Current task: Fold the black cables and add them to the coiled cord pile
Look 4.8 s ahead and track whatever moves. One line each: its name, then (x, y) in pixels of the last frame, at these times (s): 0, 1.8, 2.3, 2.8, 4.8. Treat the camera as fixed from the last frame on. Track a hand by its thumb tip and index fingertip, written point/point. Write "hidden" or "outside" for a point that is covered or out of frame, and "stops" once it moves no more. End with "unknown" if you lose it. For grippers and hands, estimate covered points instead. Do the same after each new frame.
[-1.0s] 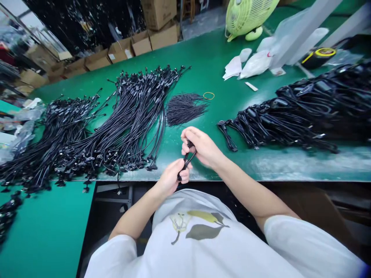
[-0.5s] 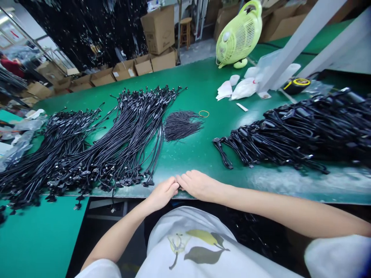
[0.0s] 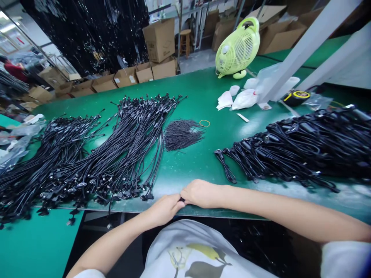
black cable: (182, 200) (186, 186) (173, 170) (181, 177) hidden
left hand: (183, 201)/(182, 206) (184, 196)/(181, 198) unknown
right hand: (183, 202)/(188, 199) (175, 198)/(184, 199) (178, 172)/(179, 176) (180, 182)/(182, 186) unknown

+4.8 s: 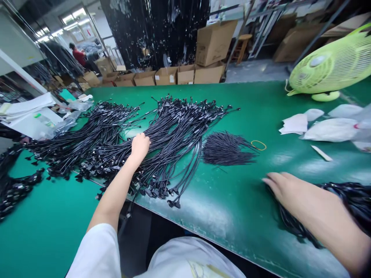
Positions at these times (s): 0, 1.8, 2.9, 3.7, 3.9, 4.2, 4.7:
black cable: hidden (227, 216) (243, 212) (247, 232) (240, 223) (234, 222) (225, 203)
left hand: (152, 143)/(151, 143) (212, 183)/(215, 186) (226, 202)/(228, 214) (249, 228)/(240, 239) (242, 224)/(232, 233) (237, 217)/(229, 226) (222, 203)/(219, 213)

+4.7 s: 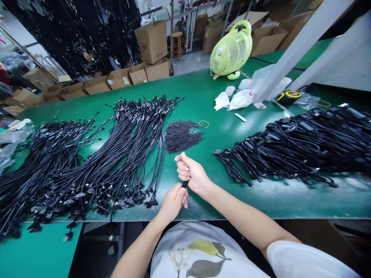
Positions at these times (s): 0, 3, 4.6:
black cable: (185, 184) (178, 196) (232, 167)
right hand: (182, 152)/(177, 160) (183, 200)/(184, 204) (240, 167)/(243, 166)

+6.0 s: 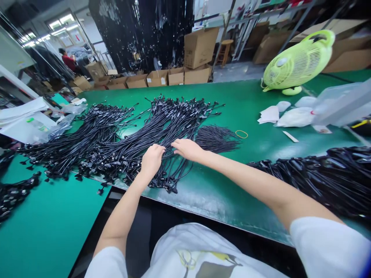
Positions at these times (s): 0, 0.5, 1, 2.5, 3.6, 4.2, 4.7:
black cable: hidden (162, 140) (132, 102) (205, 164) (203, 178) (213, 200) (223, 205)
left hand: (163, 151)/(165, 150) (139, 173)/(143, 167) (78, 177)/(88, 185) (153, 187)/(156, 193) (194, 170)/(196, 182) (221, 214)/(221, 210) (221, 201)/(227, 217)
right hand: (176, 147)/(175, 144) (194, 112)/(187, 116) (193, 119)/(191, 130) (262, 152)/(251, 155) (219, 167)/(215, 179) (218, 179)/(210, 180) (232, 166)/(216, 182)

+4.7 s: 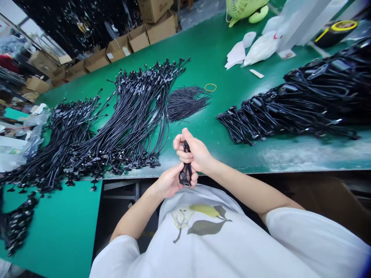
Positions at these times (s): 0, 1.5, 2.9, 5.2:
black cable: (186, 164) (189, 150) (179, 139) (184, 155)
left hand: (185, 161)/(194, 172) (190, 152)/(190, 163) (179, 145)/(183, 141) (191, 160)/(197, 158)
right hand: (183, 126)/(178, 146) (194, 123)/(185, 137) (182, 148)/(181, 150) (186, 151)/(184, 158)

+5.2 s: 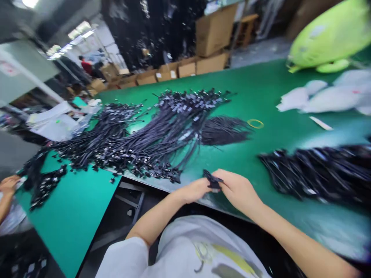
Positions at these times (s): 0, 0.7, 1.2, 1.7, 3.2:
black cable: (212, 181) (225, 178) (250, 177) hidden hidden
left hand: (219, 189)/(226, 189) (228, 186)/(233, 181) (223, 183)/(227, 169) (183, 165)/(184, 160) (169, 125)/(168, 120)
right hand: (216, 178)/(211, 184) (234, 190)/(227, 185) (266, 179)/(271, 177) (310, 155)/(304, 147) (198, 95)/(201, 97)

